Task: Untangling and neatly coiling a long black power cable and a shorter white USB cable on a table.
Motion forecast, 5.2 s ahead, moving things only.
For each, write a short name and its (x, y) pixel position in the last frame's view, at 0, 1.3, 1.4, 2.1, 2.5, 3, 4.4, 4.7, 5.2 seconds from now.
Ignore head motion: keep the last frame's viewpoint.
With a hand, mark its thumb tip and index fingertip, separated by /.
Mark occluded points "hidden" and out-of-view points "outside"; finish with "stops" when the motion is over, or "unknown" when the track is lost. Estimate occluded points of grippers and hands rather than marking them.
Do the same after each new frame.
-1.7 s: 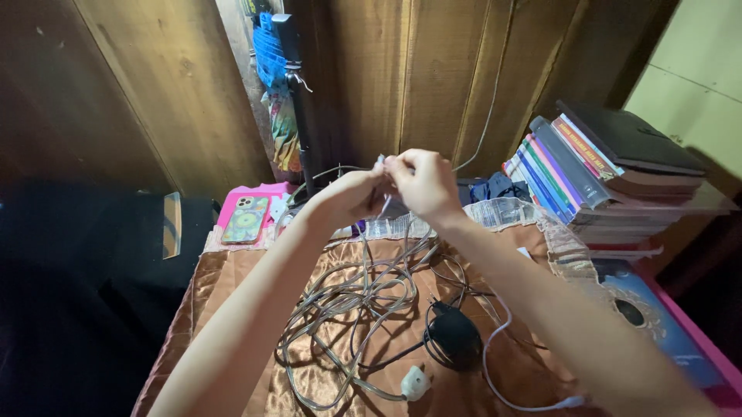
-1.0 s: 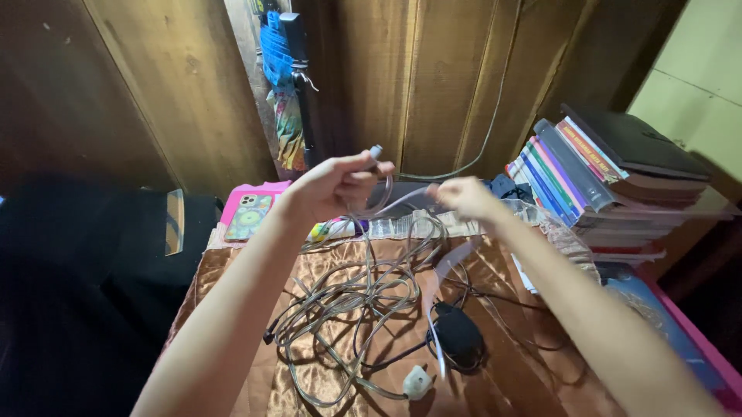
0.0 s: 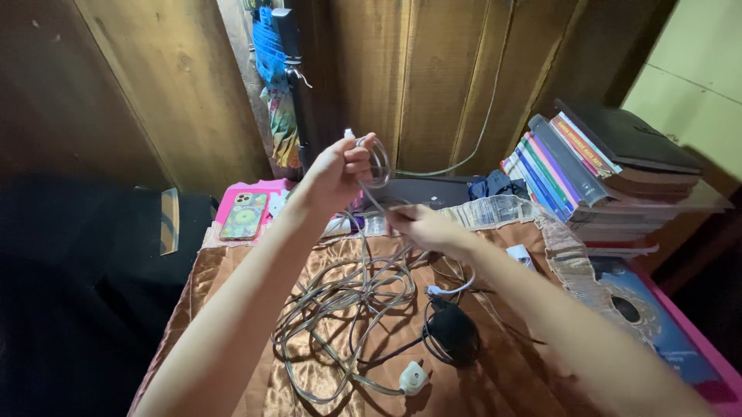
white USB cable: (373, 171) (383, 203) (385, 206) (385, 169) (391, 168) (406, 177) (396, 186) (398, 180) (408, 183)
left hand: (354, 135)/(373, 141) (394, 174)/(396, 196) (399, 180)/(399, 202) (370, 140)/(381, 152) (382, 130)/(388, 146) (392, 144)/(398, 165) (385, 171)/(387, 179) (387, 172)/(385, 183) (395, 188)/(390, 189)
right hand: (386, 214)/(388, 231) (418, 184)/(425, 188) (420, 178)/(424, 178) (398, 181)/(389, 165) (406, 167)/(389, 171) (410, 173)/(399, 170) (407, 178)/(396, 181) (413, 182)/(408, 178) (418, 188)/(414, 182)

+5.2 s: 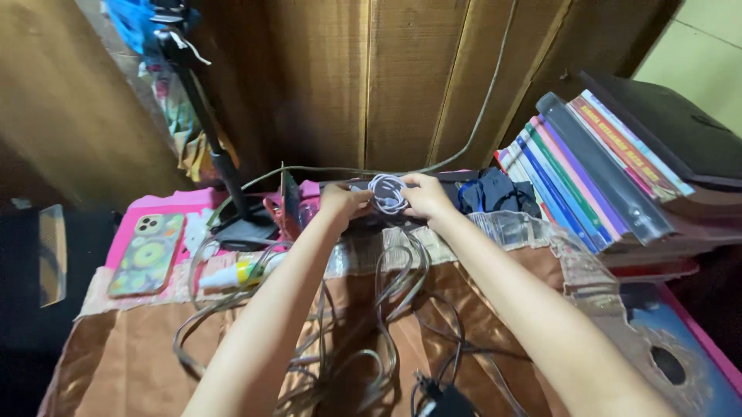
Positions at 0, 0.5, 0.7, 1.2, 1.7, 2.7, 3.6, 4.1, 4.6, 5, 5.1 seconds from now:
white USB cable: (388, 193) (392, 195) (392, 213) stops
black power adapter with cable: (446, 402) (446, 402) (446, 402) (446, 402) (441, 405) (432, 385) (393, 283) (394, 238) (374, 205) (346, 231) (328, 230)
left hand: (372, 193)/(367, 192) (369, 192)/(360, 195) (365, 195)/(356, 187) (384, 270)/(376, 231) (420, 354)/(426, 335) (399, 328)/(401, 321) (325, 175)/(386, 223) (307, 152)/(367, 183) (390, 214)/(377, 157) (373, 227)/(360, 181) (357, 220)/(353, 196)
right hand: (400, 192)/(396, 184) (405, 191)/(410, 176) (405, 204)/(406, 181) (413, 276)/(403, 241) (432, 342)/(423, 314) (421, 389)/(419, 330) (388, 276)/(348, 217) (383, 232)/(374, 184) (376, 187)/(374, 169) (368, 198)/(356, 186) (366, 198)/(346, 196)

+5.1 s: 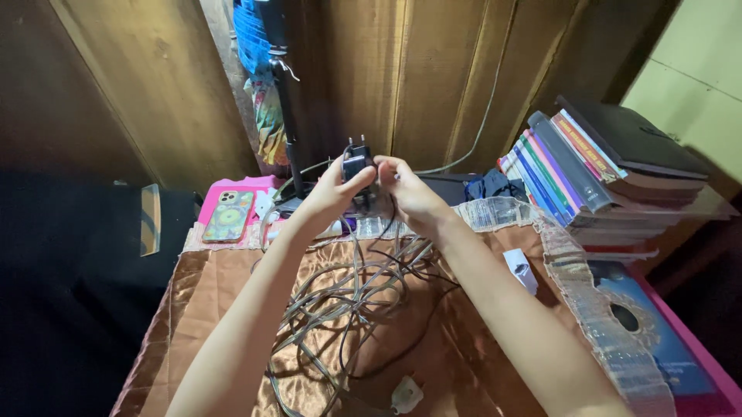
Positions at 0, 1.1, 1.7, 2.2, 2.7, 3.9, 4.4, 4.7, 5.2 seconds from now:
black power adapter with cable: (358, 169) (319, 164) (375, 215) (383, 214) (338, 189) (281, 162) (227, 94) (204, 115) (171, 105)
left hand: (376, 176)/(374, 164) (336, 157)/(313, 145) (380, 183)/(382, 182) (391, 229)/(400, 191) (339, 171)/(330, 155) (286, 140)/(262, 130) (244, 104)/(203, 77) (229, 115)/(182, 83) (205, 109)/(150, 67)
right hand: (383, 160)/(369, 164) (365, 211)/(353, 218) (388, 189)/(392, 188) (394, 186)/(403, 183) (379, 204)/(377, 223) (427, 182)/(433, 196) (460, 153)/(476, 171) (486, 148)/(497, 163) (535, 131)/(506, 123)

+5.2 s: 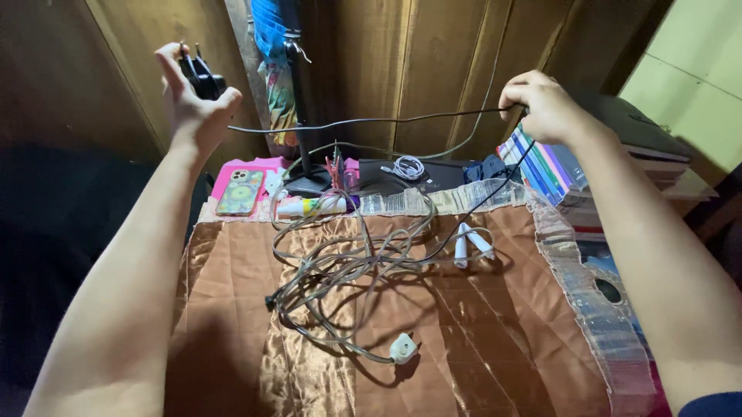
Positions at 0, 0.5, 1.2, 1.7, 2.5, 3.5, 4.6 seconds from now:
black power adapter with cable: (204, 83) (131, 115) (214, 87) (289, 74) (326, 157) (400, 182) (325, 152)
left hand: (229, 91)/(183, 51) (162, 129)/(103, 92) (244, 97)/(197, 62) (299, 46)/(264, 28) (324, 130)/(316, 143) (422, 198)/(408, 147) (341, 147)/(305, 136)
right hand: (531, 120)/(504, 112) (555, 105)/(542, 112) (488, 208)/(493, 180) (354, 164)/(352, 186) (354, 218)/(350, 212) (419, 142)/(427, 139) (368, 222)/(365, 218)

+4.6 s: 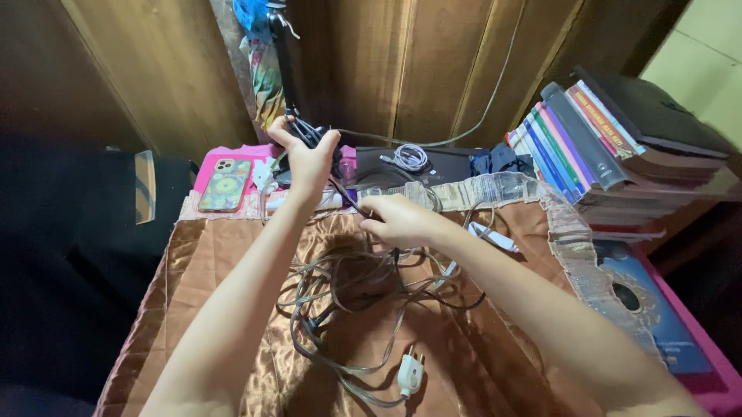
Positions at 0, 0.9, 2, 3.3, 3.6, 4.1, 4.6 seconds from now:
black power adapter with cable: (313, 138) (363, 199) (256, 159) (270, 167) (229, 170) (303, 172) (325, 193)
left hand: (332, 131)/(290, 118) (376, 180)/(370, 169) (229, 146)/(258, 132) (284, 154)/(244, 148) (251, 160)/(199, 164) (325, 177)/(287, 160) (319, 173)/(312, 180)
right hand: (363, 220)/(360, 214) (413, 140)/(412, 157) (414, 192)/(412, 197) (329, 217)/(333, 223) (354, 231)/(350, 238) (418, 199)/(416, 195) (417, 232)/(406, 239)

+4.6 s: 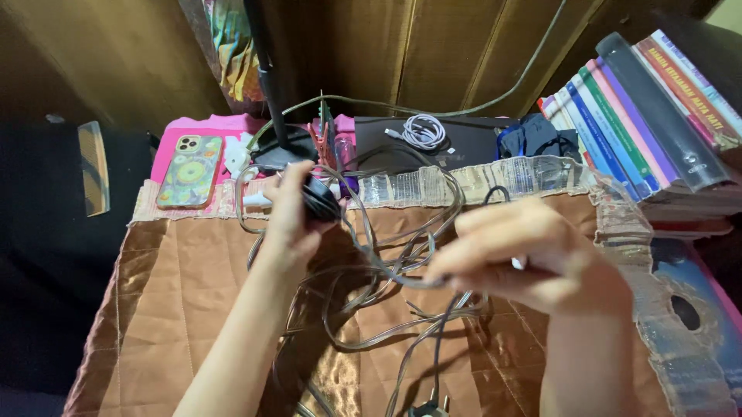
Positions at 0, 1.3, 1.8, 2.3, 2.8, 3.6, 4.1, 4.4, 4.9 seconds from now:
black power adapter with cable: (318, 199) (380, 217) (321, 177) (260, 171) (243, 170) (387, 226) (367, 228) (374, 229) (347, 208)
left hand: (308, 164)/(300, 168) (397, 242)/(396, 169) (312, 158)/(293, 136) (264, 151)/(220, 149) (255, 147)/(200, 156) (411, 252)/(405, 187) (389, 249)/(388, 212) (390, 247)/(397, 210) (369, 221)/(363, 187)
right hand: (457, 280)/(441, 290) (441, 156)/(430, 160) (366, 230)/(356, 232) (375, 215)/(359, 215) (351, 258)/(341, 253) (428, 192)/(431, 186) (402, 182)/(409, 183) (394, 189)/(394, 191) (405, 177)/(401, 180)

